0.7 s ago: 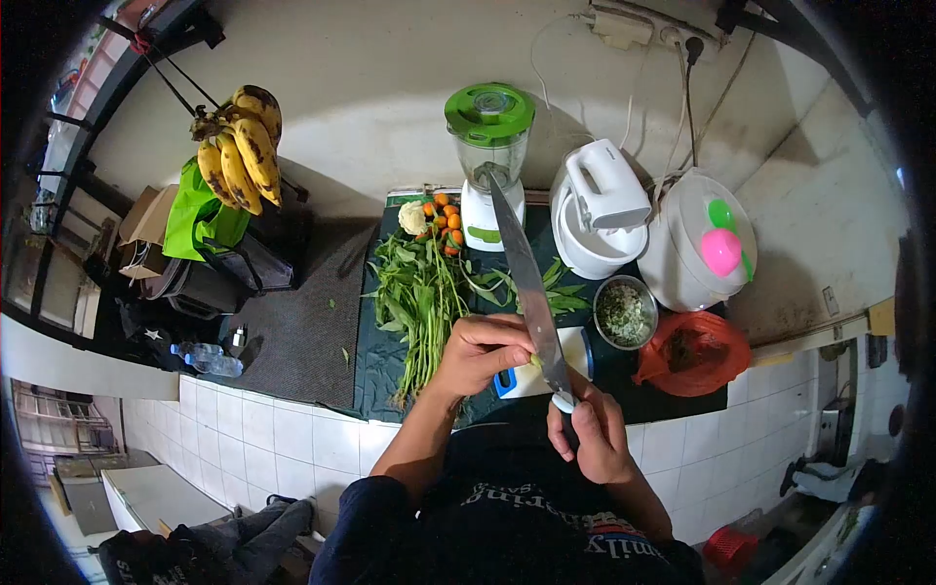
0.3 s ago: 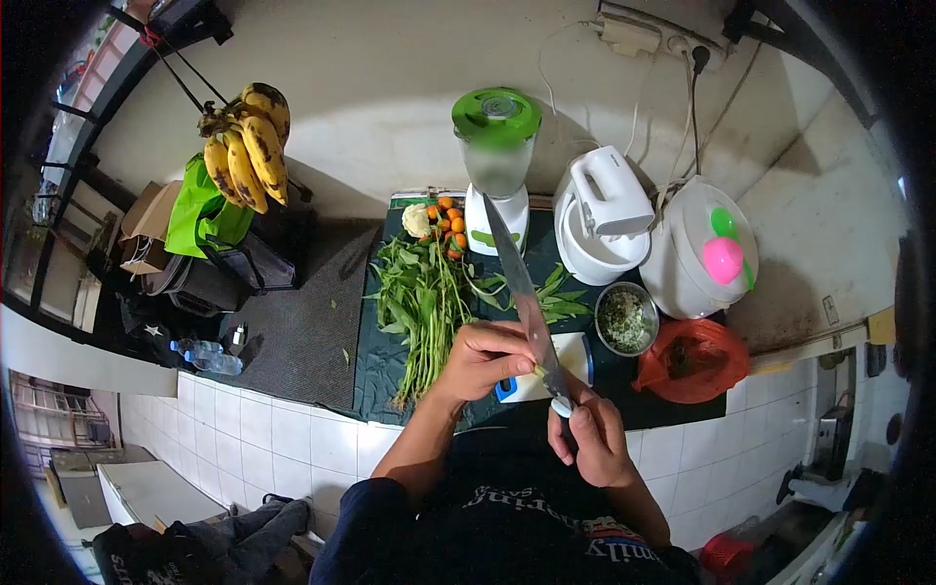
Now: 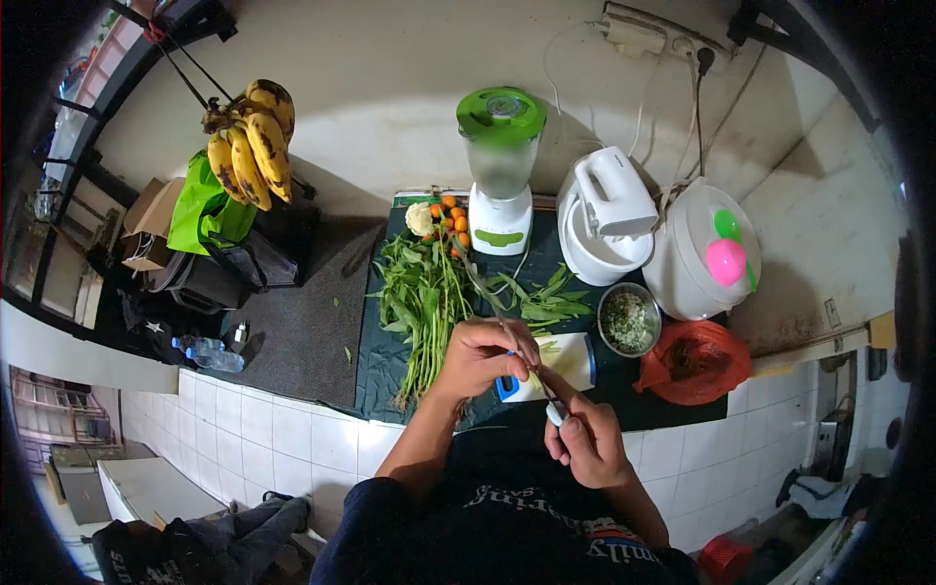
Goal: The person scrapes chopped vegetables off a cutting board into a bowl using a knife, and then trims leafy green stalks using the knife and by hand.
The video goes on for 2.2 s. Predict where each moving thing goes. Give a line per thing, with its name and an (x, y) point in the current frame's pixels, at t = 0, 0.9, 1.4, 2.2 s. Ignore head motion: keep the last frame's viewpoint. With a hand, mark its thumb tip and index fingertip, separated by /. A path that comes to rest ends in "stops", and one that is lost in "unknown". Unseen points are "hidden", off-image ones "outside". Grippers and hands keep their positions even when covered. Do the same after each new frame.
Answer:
large kitchen knife with white handle: (506, 331) (486, 353) (509, 327) (518, 321)
right hand: (561, 419)/(543, 373) (542, 423)/(534, 374) (552, 410)/(529, 376) (562, 403)/(536, 370)

